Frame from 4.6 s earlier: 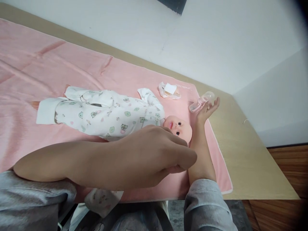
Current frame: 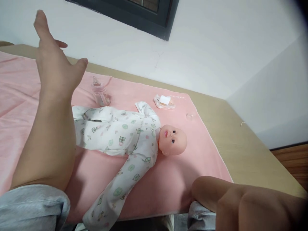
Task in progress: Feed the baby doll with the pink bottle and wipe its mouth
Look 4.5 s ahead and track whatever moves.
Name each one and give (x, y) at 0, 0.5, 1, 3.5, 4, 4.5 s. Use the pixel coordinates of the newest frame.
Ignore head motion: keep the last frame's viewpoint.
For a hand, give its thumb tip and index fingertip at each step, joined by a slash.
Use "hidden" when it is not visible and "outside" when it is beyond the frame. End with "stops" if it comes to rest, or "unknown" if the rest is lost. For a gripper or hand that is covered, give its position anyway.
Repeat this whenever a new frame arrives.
baby doll in white pajamas: (123, 132) (123, 132) (123, 132) (129, 138) (126, 138) (124, 137)
left hand: (90, 65)/(42, 13) (142, 89)/(141, 68) (173, 120)/(176, 117) (188, 114)/(179, 122) (107, 79)/(98, 64) (105, 97)/(101, 87)

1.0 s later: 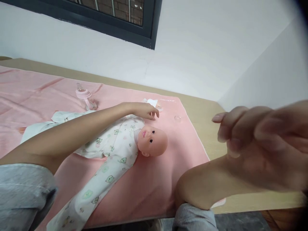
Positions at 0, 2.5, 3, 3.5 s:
left hand: (154, 122)/(159, 119) (165, 114)/(162, 124) (86, 85)/(80, 72) (90, 103)/(87, 94)

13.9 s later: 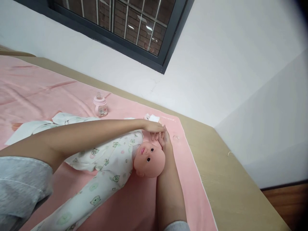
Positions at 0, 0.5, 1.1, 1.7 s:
white folded wipe: (154, 119) (161, 126) (151, 123) (146, 130)
left hand: (166, 132)/(161, 141) (154, 114)/(150, 123) (149, 124)/(151, 114) (146, 133)/(146, 131)
right hand: (164, 124)/(157, 124) (164, 124)/(166, 124) (154, 119)/(156, 113) (150, 118)/(152, 112)

